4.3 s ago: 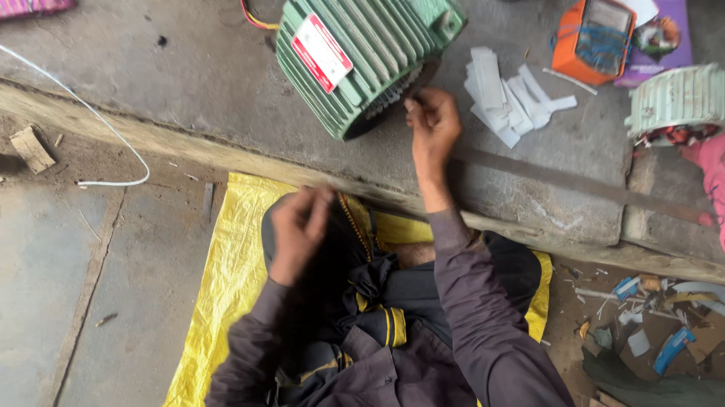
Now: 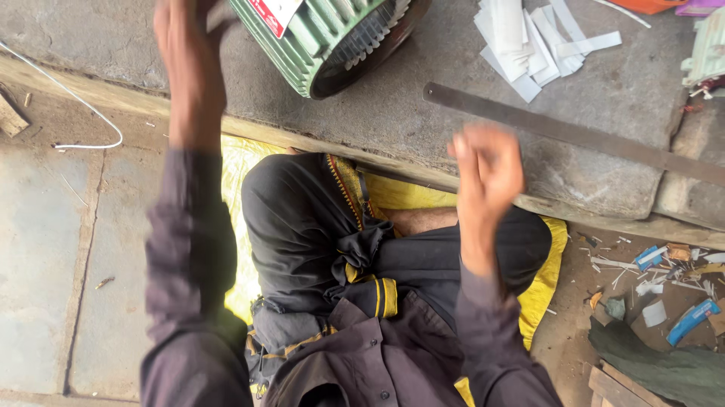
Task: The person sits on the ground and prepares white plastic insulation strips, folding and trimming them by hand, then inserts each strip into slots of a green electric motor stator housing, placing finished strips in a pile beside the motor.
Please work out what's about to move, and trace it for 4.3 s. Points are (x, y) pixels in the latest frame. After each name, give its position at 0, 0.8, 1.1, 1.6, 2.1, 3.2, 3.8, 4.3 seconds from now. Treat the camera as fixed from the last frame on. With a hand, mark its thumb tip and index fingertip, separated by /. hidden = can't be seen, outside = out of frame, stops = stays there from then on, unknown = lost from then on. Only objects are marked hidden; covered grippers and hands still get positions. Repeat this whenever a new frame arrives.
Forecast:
green motor stator housing: (328, 36) (328, 36) (328, 36) (328, 36) (328, 36) (328, 36) outside outside
right hand: (460, 144)/(472, 137) (456, 204)/(461, 203) (446, 206)/(452, 204) (440, 208)/(444, 205) (400, 246)/(404, 234) (495, 57)/(488, 11) outside outside

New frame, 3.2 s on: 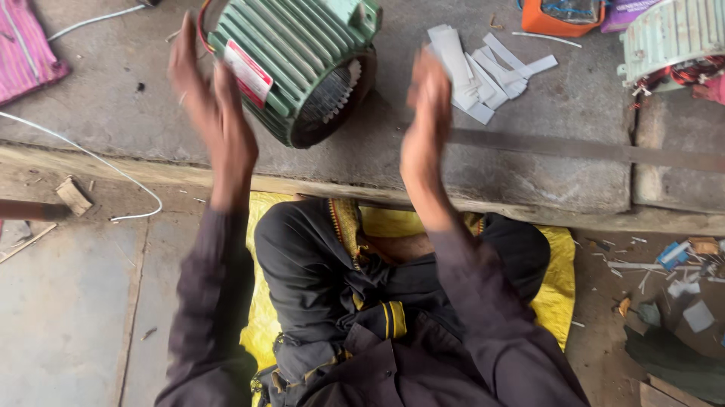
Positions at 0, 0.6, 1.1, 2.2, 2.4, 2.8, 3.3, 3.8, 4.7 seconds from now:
green motor stator housing: (294, 66) (295, 33) (306, 26) (324, 6) (303, 30) (287, 46) (288, 63) (313, 50) (317, 57)
left hand: (230, 74)/(207, 36) (259, 51)/(223, 23) outside (275, 51)/(265, 32) (250, 80)/(229, 54) (180, 54)/(202, 38) (257, 37)/(220, 15) outside outside
right hand: (436, 94)/(428, 61) outside (350, 43)/(376, 26) outside (328, 11)/outside (284, 99)/(268, 54) (259, 182)/(301, 120) (353, 216)/(370, 172) (509, 242)/(528, 225)

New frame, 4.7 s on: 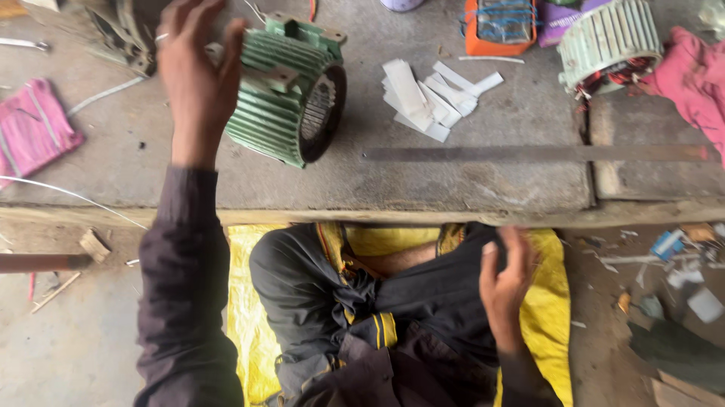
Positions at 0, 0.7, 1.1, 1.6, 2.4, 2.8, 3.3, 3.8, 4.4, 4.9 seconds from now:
white insulation strip: hidden hidden hidden hidden hidden hidden (459, 148) (374, 281) (396, 298) (398, 305)
left hand: (235, 36)/(218, 14) (290, 247)/(276, 232) (288, 250)/(273, 235) (283, 249)/(270, 236) (285, 247)/(273, 235) (289, 245)/(278, 232) (340, 271)/(336, 253) (370, 268)/(375, 260) (387, 275)/(392, 267) (392, 280)/(394, 269)
right hand: (486, 248)/(502, 230) (416, 106)/(430, 87) (396, 77)/(417, 55) (410, 84)/(427, 74) (454, 56)/(456, 60) (484, 89)/(487, 66) (464, 168)/(466, 169) (491, 240)/(499, 233) (402, 275)/(402, 267) (409, 282)/(408, 270)

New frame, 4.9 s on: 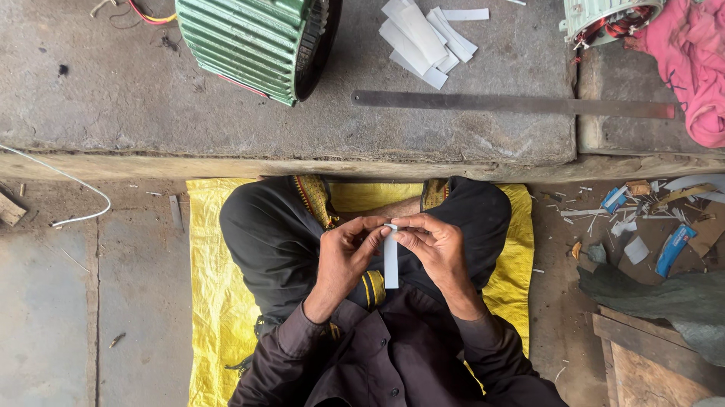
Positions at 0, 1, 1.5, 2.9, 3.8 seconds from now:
white insulation strip: (391, 258) (401, 260) (431, 218) (391, 253) (400, 255)
left hand: (387, 232)/(388, 221) (392, 236)/(390, 230) (396, 254)/(394, 235) (392, 235)/(391, 227) (395, 232)/(392, 222)
right hand: (400, 235)/(398, 223) (402, 233)/(403, 225) (448, 219)/(447, 213) (404, 233)/(406, 225) (407, 233)/(406, 222)

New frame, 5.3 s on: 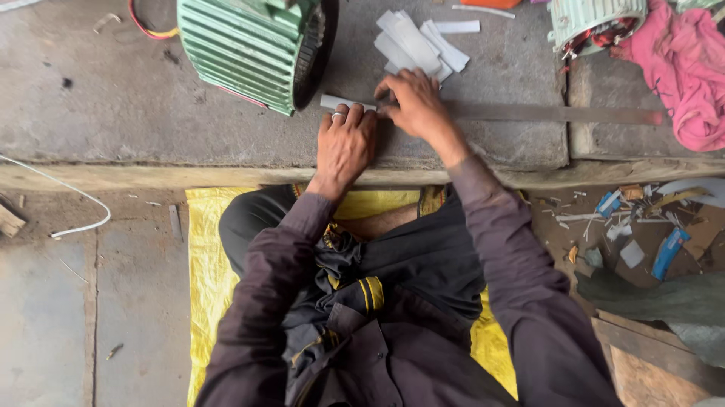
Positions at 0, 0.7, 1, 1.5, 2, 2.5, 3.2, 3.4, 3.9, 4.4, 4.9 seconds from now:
white insulation strip: (347, 105) (352, 113) (352, 115) (352, 115) (353, 101) (353, 108) (356, 108) (357, 108) (357, 108) (359, 105) (391, 142)
long steel ruler: (517, 113) (518, 107) (511, 106) (515, 106) (532, 115) (522, 113) (521, 110) (520, 107) (519, 113) (536, 129) (536, 129)
left hand: (371, 125)/(367, 116) (404, 149)/(374, 109) (403, 152)/(376, 113) (401, 153)/(377, 114) (396, 138)/(372, 100) (398, 151)/(369, 109) (400, 150)/(370, 109) (400, 150)/(370, 109) (402, 151)/(371, 109) (384, 136)/(367, 108) (387, 141)/(385, 131)
right hand: (382, 113)/(381, 97) (389, 101)/(391, 89) (387, 110)/(380, 94) (388, 106)/(380, 94) (384, 94)/(376, 73) (391, 106)/(377, 90) (394, 107)/(392, 92) (386, 100)/(393, 90) (389, 106)/(387, 100) (384, 107)/(390, 101) (402, 149)/(411, 131)

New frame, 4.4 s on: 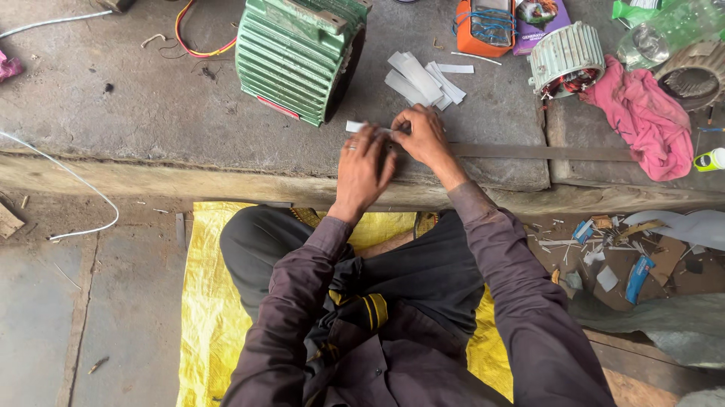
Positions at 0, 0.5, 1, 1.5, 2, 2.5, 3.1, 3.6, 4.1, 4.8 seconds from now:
white insulation strip: (369, 129) (402, 158) (401, 155) (380, 144) (361, 133) (361, 127) (382, 132) (380, 134) (378, 139) (358, 143)
long steel ruler: (524, 153) (524, 153) (524, 153) (517, 153) (514, 145) (518, 138) stops
left hand: (392, 156)/(377, 132) (398, 157)/(396, 149) (399, 154)/(398, 151) (373, 135)/(368, 130) (390, 157)/(377, 136) (381, 138)/(375, 132) (380, 131)/(377, 127) (381, 134)/(375, 129) (374, 133)/(374, 123) (396, 170)/(381, 140)
right hand: (390, 133)/(395, 128) (412, 163)/(420, 149) (409, 158)/(414, 149) (391, 147)/(396, 136) (389, 135)/(387, 125) (395, 132)/(396, 124) (386, 131)/(387, 125) (388, 132)/(386, 129) (388, 131)/(385, 127) (408, 158)/(406, 147)

